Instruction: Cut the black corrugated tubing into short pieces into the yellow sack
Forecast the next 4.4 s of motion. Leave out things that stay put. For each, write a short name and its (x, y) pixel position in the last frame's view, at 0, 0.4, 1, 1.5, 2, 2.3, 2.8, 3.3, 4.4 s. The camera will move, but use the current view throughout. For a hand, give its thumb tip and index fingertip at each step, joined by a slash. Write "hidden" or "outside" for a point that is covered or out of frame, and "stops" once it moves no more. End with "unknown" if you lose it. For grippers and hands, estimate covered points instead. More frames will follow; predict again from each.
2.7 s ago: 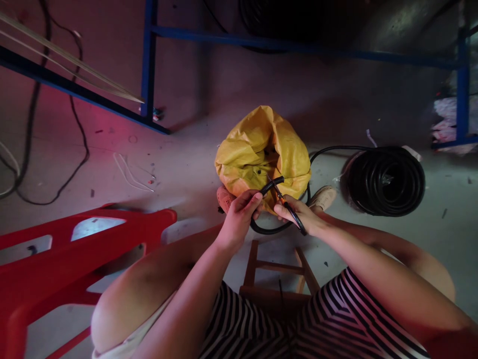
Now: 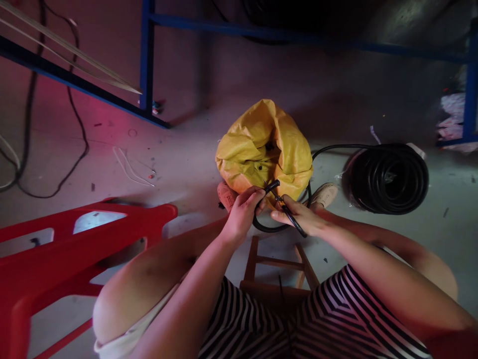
black-handled scissors: (286, 209) (286, 210) (286, 210) (286, 209) (285, 211) (284, 211) (284, 209) (294, 191) (289, 204)
black corrugated tubing: (262, 193) (262, 194) (262, 194) (262, 193) (261, 193) (260, 193) (260, 195) (267, 208) (261, 187)
left hand: (267, 190)/(263, 201) (269, 190)/(263, 202) (269, 189)/(262, 203) (270, 189)/(264, 202) (267, 189)/(258, 202) (268, 190)/(259, 203) (267, 191)/(260, 203) (270, 202)/(270, 196) (264, 189)/(260, 202)
right hand: (269, 214)/(275, 210) (269, 214)/(273, 210) (268, 213)/(277, 211) (269, 211)/(274, 210) (269, 213)/(282, 220) (269, 215)/(282, 221) (271, 216)/(283, 220) (271, 206)/(281, 194) (271, 208)/(281, 207)

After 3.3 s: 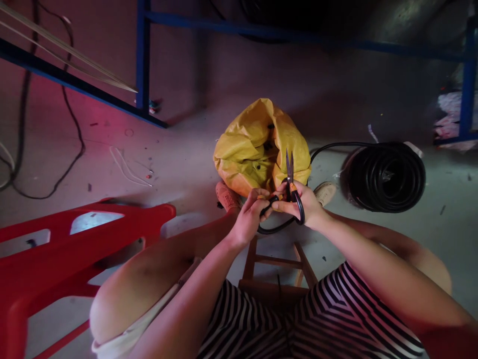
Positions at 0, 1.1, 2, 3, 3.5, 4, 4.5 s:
black-handled scissors: (292, 189) (287, 203) (286, 204) (282, 210) (281, 212) (282, 206) (284, 210)
black corrugated tubing: (264, 207) (259, 186) (259, 187) (259, 196) (259, 199) (258, 196) (259, 194)
left hand: (268, 201)/(268, 196) (262, 188)/(258, 201) (263, 189)/(261, 201) (265, 196)/(262, 204) (265, 199)/(264, 207) (263, 195)/(261, 203) (261, 193)/(257, 196)
right hand: (269, 205)/(278, 193) (269, 207)/(279, 206) (269, 207)/(276, 206) (268, 213)/(279, 220) (268, 216)/(281, 223) (268, 211)/(282, 216) (268, 214)/(278, 214)

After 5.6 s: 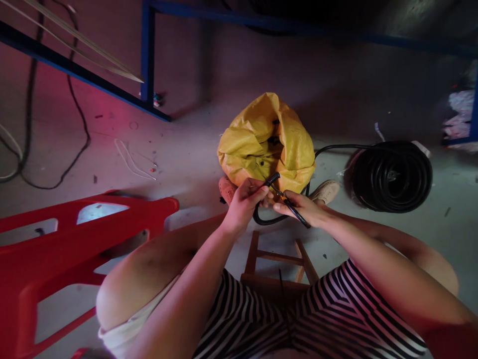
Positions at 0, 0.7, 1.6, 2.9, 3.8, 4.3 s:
black-handled scissors: (288, 204) (289, 204) (286, 207) (282, 207) (312, 171) (298, 190)
black corrugated tubing: (265, 185) (266, 185) (264, 189) (256, 199) (272, 190) (259, 179)
left hand: (272, 187)/(262, 188) (271, 186)/(264, 187) (272, 189)/(264, 193) (264, 191)/(260, 193) (273, 191)/(272, 197) (259, 179)/(258, 192)
right hand: (272, 207)/(273, 204) (272, 209)/(282, 207) (270, 209)/(281, 215) (267, 211)/(280, 214) (293, 171)/(296, 177) (285, 190)/(293, 197)

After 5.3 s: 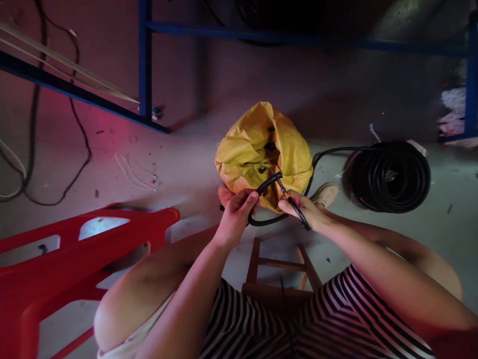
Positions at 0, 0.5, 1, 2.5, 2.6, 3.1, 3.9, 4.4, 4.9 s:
black-handled scissors: (292, 202) (291, 202) (290, 204) (289, 205) (287, 207) (284, 207) (299, 187) (294, 194) (293, 201)
black corrugated tubing: (258, 190) (259, 191) (259, 191) (259, 192) (258, 192) (256, 194) (273, 207) (256, 188) (258, 188)
left hand: (258, 191)/(257, 203) (259, 191)/(258, 203) (260, 192)/(258, 204) (261, 193)/(259, 204) (260, 192)/(257, 204) (258, 193)/(255, 205) (279, 210)/(278, 216) (257, 192)/(259, 189) (259, 193)/(260, 193)
right hand: (276, 203)/(286, 206) (274, 203)/(284, 206) (274, 205)/(282, 207) (273, 206)/(281, 210) (271, 207)/(284, 214) (271, 210)/(283, 217) (278, 199)/(288, 193) (279, 198)/(289, 201) (275, 205)/(288, 204)

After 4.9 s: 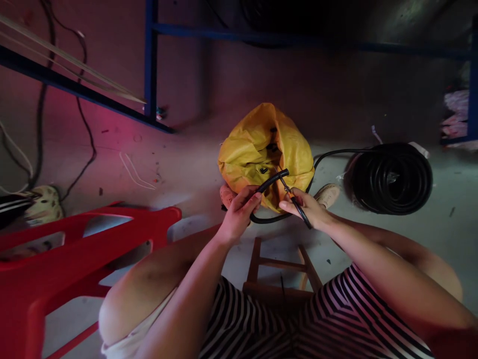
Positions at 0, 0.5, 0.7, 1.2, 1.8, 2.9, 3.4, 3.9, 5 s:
black-handled scissors: (295, 201) (292, 202) (291, 203) (291, 203) (291, 203) (283, 210) (284, 209) (289, 199) (284, 214)
black corrugated tubing: (261, 188) (260, 188) (260, 188) (261, 190) (262, 190) (256, 200) (254, 198) (252, 195) (260, 197)
left hand: (261, 193)/(262, 193) (260, 192)/(262, 193) (260, 193)/(262, 195) (263, 193)/(264, 195) (262, 194)/(264, 196) (261, 203)/(254, 210) unknown
right hand: (277, 205)/(289, 205) (276, 205)/(286, 206) (275, 206)/(283, 206) (275, 205)/(283, 205) (275, 206)/(282, 204) (268, 212)/(280, 218) (266, 213)/(281, 218) (275, 203)/(286, 210) (267, 221)/(271, 212)

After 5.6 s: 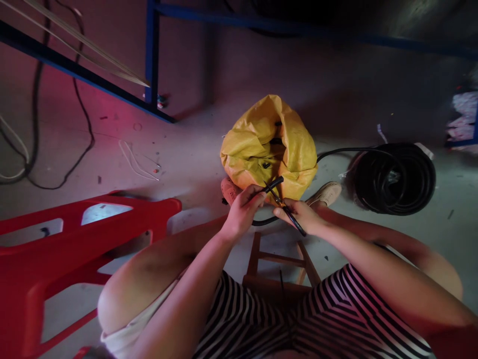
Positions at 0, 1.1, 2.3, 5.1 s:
black-handled scissors: (286, 209) (285, 210) (296, 188) (299, 189)
black corrugated tubing: (264, 191) (262, 195) (273, 194) (281, 208)
left hand: (269, 194)/(263, 199) (268, 195)/(260, 201) (275, 198)/(274, 196) unknown
right hand: (270, 212)/(282, 217) (270, 216)/(288, 220) (276, 199)/(287, 198) (284, 192)/(291, 193)

